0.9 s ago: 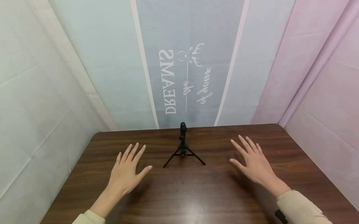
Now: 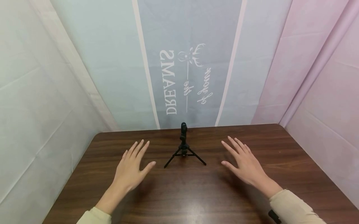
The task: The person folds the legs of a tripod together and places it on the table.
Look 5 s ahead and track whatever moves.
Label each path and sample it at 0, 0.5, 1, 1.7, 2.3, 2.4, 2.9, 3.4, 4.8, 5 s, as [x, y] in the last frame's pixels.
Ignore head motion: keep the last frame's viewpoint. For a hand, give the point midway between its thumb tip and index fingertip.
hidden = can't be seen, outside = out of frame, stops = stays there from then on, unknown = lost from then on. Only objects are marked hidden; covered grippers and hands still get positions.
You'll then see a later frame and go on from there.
right hand: [225, 153] [220, 156] [212, 156] [207, 154] [204, 154] [204, 155] [202, 154] [201, 157] [204, 166] [204, 166]

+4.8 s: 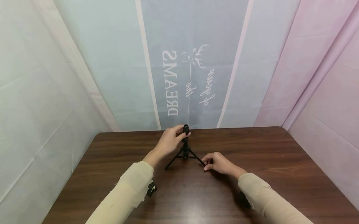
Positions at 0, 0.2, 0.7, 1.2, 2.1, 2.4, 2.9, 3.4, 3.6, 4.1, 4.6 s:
black mini tripod: [185, 147] [185, 148] [185, 148] [186, 146] [188, 146] [184, 145] [175, 142] [170, 145] [172, 146] [178, 151] [181, 150]
left hand: [191, 132] [192, 133] [191, 132] [193, 132] [194, 134] [186, 131] [166, 130] [158, 136] [159, 140] [163, 151] [168, 152]
right hand: [205, 168] [205, 168] [204, 168] [201, 168] [196, 166] [196, 163] [196, 158] [195, 157] [198, 156] [205, 153] [208, 151]

